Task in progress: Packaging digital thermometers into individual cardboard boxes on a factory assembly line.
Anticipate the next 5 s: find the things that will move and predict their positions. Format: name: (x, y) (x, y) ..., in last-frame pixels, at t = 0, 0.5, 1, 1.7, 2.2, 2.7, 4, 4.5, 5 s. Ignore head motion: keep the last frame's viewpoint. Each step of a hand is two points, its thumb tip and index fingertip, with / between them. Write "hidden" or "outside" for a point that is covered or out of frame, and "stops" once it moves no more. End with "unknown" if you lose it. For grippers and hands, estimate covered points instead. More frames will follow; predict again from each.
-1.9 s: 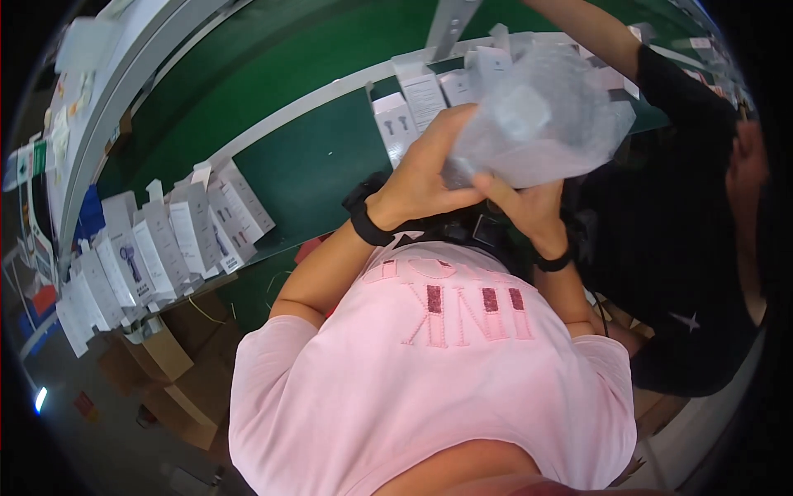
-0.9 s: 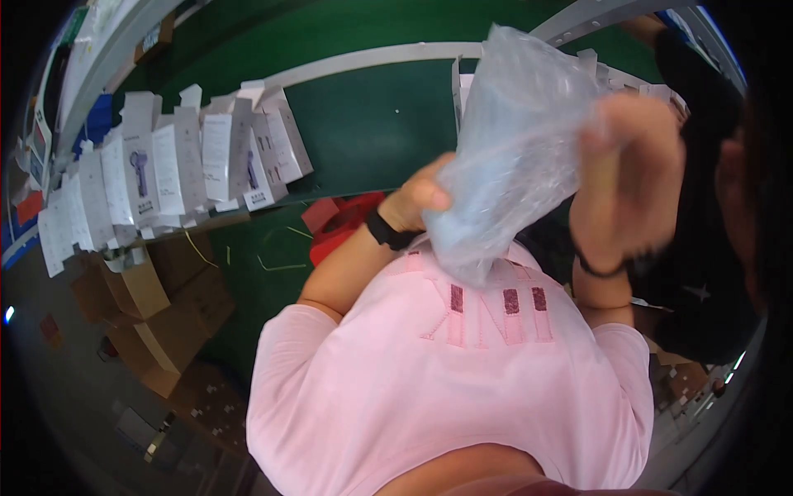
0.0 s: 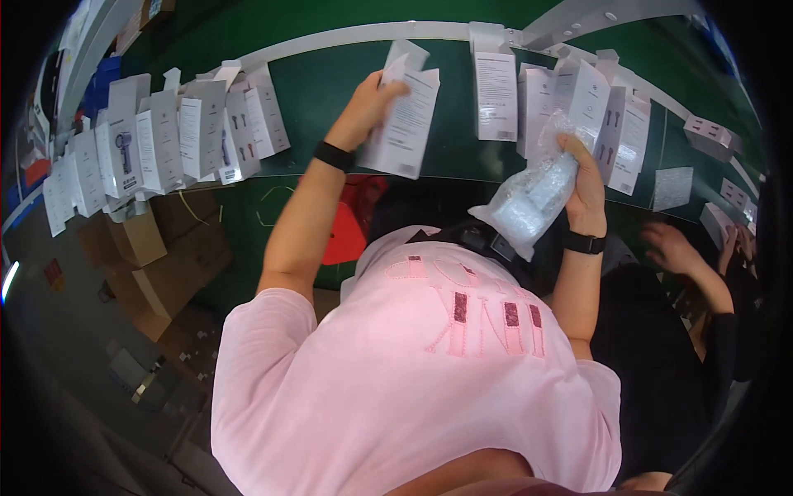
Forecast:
bubble-wrapped pale blue device: (533, 198) (522, 172) (462, 49) (301, 164) (258, 132) hidden hidden hidden hidden
white printed product box: (403, 122) (357, 170) (370, 178) (297, 179) (259, 179) (308, 243) (364, 238) (513, 277) (707, 186)
small clear accessory bag: hidden (407, 87) (407, 87) (407, 87) (316, 23) hidden hidden hidden hidden
left hand: (413, 86)/(400, 79) (352, 121)/(381, 134) (355, 109)/(390, 105) (283, 176)/(286, 137) (230, 141)/(251, 106) (286, 174)/(355, 122) (377, 237)/(388, 147) (518, 279)/(557, 212) (708, 316)/(679, 150)
right hand: (561, 136)/(557, 122) (557, 106)/(549, 98) outside (341, 131)/(339, 118) (362, 18)/(365, 12) (339, 243)/(354, 217) (409, 211)/(407, 161) (520, 293)/(574, 227) (703, 185)/(720, 195)

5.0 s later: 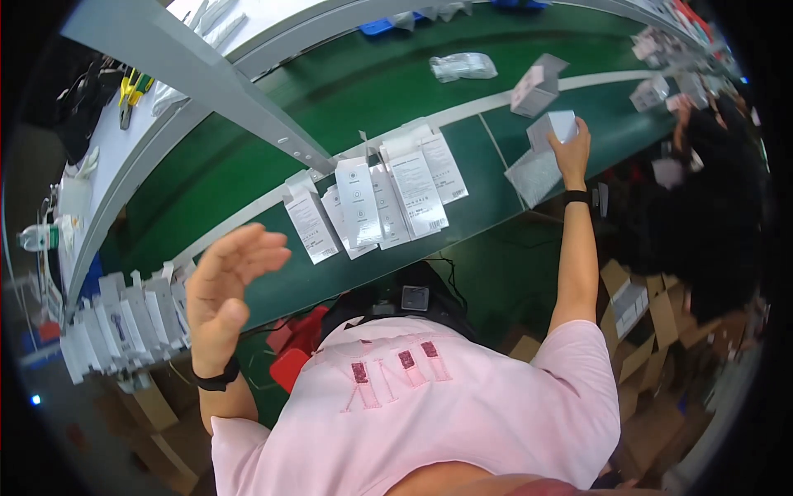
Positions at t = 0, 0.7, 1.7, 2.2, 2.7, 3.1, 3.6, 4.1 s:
bubble-wrapped pale blue device: (463, 66) (429, 73) (406, 217) (419, 271) (413, 275) (380, 312) (331, 158) (246, 278)
white printed product box: (310, 223) (310, 223) (310, 223) (310, 223) (322, 231) (291, 244) (298, 303) (275, 327)
left hand: (236, 307)/(255, 226) (339, 249)/(334, 228) (413, 264)/(416, 216) (368, 266)/(378, 255) (274, 222)/(286, 217) (284, 245)/(294, 243) (260, 255)/(284, 258) (219, 308)/(232, 273)
right hand: (547, 134)/(573, 120) (432, 84)/(424, 63) (434, 195)/(434, 177) (420, 221)/(376, 199) (383, 260)/(375, 237) (343, 264)/(339, 249) (286, 115)/(281, 117) (170, 260)/(180, 242)

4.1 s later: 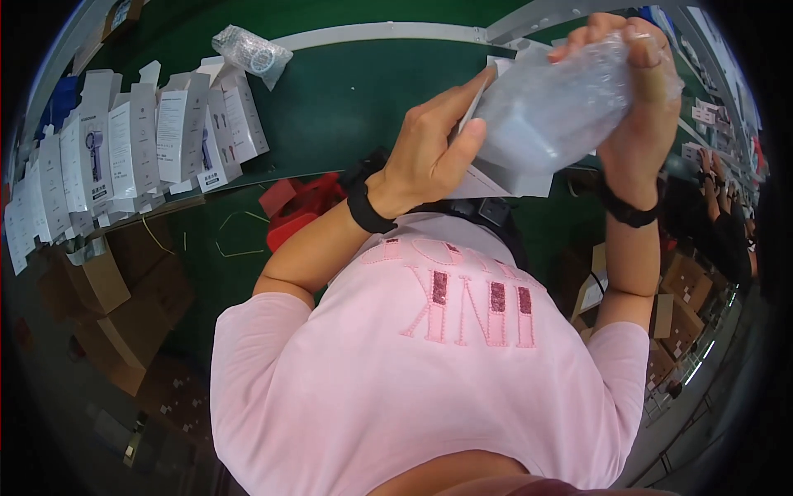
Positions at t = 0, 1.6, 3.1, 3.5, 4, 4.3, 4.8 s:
bubble-wrapped pale blue device: (560, 109) (534, 70) (459, 111) hidden hidden hidden hidden
white printed product box: (489, 176) (454, 157) (453, 178) (455, 201) (474, 192) (470, 188) (454, 166)
left hand: (474, 115)/(482, 81) (442, 101)/(452, 83) (400, 68)/(457, 109) (434, 112)/(475, 113) (462, 177)/(480, 123) (463, 164)/(471, 119) (439, 140)/(450, 104)
right hand: (640, 54)/(610, 31) (623, 30)/(630, 23) (492, 114)/(477, 81) (492, 206)/(470, 195) (498, 149)/(493, 104) (513, 140)/(492, 110) (472, 145)/(477, 85)

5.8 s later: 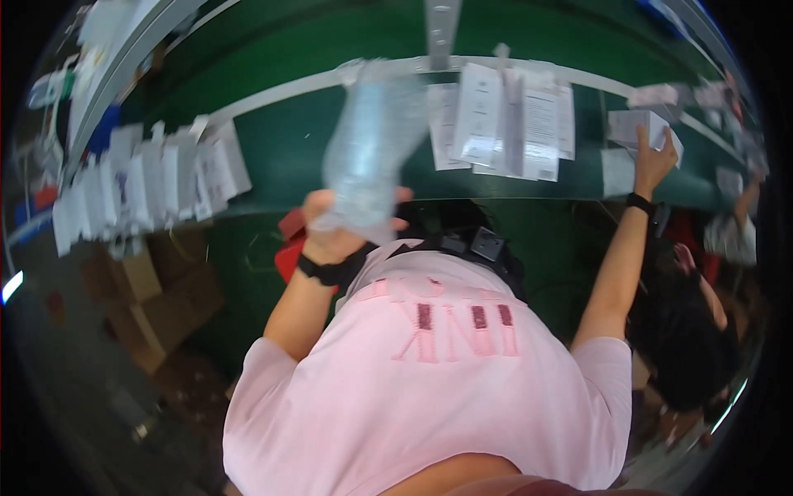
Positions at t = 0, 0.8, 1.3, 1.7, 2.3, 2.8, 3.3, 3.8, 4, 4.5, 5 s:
bubble-wrapped pale blue device: (369, 149) (326, 182) (367, 160) (515, 156) (567, 278) (418, 165) (375, 184) (343, 89) (188, 117) (161, 248) (141, 241)
white printed product box: (444, 126) (444, 126) (444, 126) (444, 126) (461, 132) (392, 113) (298, 197) (322, 214) (327, 200) (355, 236) (362, 215)
small clear accessory bag: hidden hidden hidden hidden hidden (394, 120) (351, 128) (320, 135) stops
left hand: (328, 203)/(381, 162) (308, 220)/(386, 168) (338, 217)/(412, 177) (480, 117)/(435, 73) (455, 168)/(438, 127) (401, 179)/(316, 114) (276, 143)/(310, 148) (289, 160)/(320, 165) (293, 145)/(326, 145) (305, 195)/(342, 167) (299, 158)/(331, 146)
right hand: (640, 127)/(664, 128) (377, 161)/(327, 130) (513, 148)/(486, 71) (584, 145)/(580, 121) (512, 285)/(536, 171) (414, 157)/(428, 135) (342, 147)/(340, 134) outside outside (283, 133)/(271, 120) (200, 104)/(174, 106)

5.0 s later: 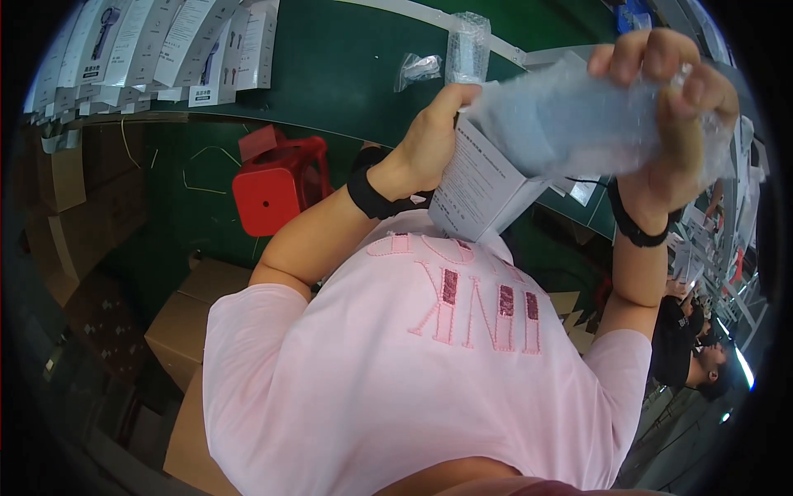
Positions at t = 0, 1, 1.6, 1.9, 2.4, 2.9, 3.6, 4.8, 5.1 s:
bubble-wrapped pale blue device: (582, 124) (346, 66) hidden hidden hidden hidden hidden hidden hidden
white printed product box: (483, 180) (354, 117) (517, 198) (524, 194) (519, 214) (517, 217) (526, 207) (644, 207) (644, 207)
small clear accessory bag: (418, 69) outside (547, 157) hidden hidden hidden hidden hidden hidden
white printed product box: (657, 180) (657, 180) (657, 180) (657, 180) (657, 180) (657, 180) hidden (677, 185) (681, 195)
white printed product box: hidden hidden hidden (681, 153) (681, 153) (681, 153) (681, 153) (681, 153) (670, 136)
left hand: (459, 91)/(496, 100) (285, 73)/(318, 55) (539, 94)/(547, 149) (553, 113)/(554, 154) (573, 185)/(575, 154) (547, 212)/(575, 181) (563, 188)/(583, 161) (645, 135)/(636, 87) (634, 121)/(642, 93)
right hand: (678, 95)/(698, 96) outside (584, 176)/(574, 154) (583, 164)/(579, 158) (570, 241)/(579, 236) (584, 207)/(566, 162) (565, 213)/(593, 177) (641, 173)/(643, 173) (641, 189)/(645, 187)

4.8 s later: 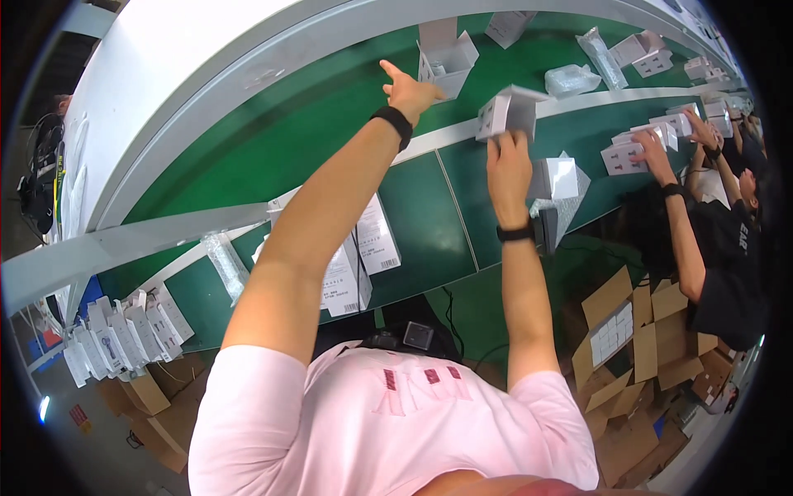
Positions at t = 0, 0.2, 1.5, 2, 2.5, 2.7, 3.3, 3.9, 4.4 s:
bubble-wrapped pale blue device: (228, 265) (228, 265) (228, 265) (228, 265) (228, 265) (228, 265) (228, 265) (195, 301) (180, 359)
white printed product box: (508, 118) (502, 140) (325, 259) (325, 259) hidden hidden hidden hidden hidden
white printed product box: (446, 64) (445, 63) (290, 285) (290, 285) hidden hidden hidden hidden hidden
white printed product box: (509, 25) (509, 25) hidden (420, 67) (297, 270) (251, 335) (220, 324) (213, 314) (213, 314)
left hand: (449, 98)/(387, 64) (436, 93)/(411, 53) (262, 296)/(247, 275) (336, 444)/(337, 430) (339, 320)/(237, 231) (297, 365)/(243, 297) (220, 311)/(218, 309) (221, 342)/(194, 294) (198, 386)/(197, 344)
right hand: (495, 144)/(501, 139) (490, 180)/(494, 170) (478, 41)/(516, 20) (449, 77)/(447, 69) (374, 270)/(367, 266) (317, 320)/(297, 292) (225, 269)/(230, 217) (187, 319)/(162, 283) (179, 401)/(154, 391)

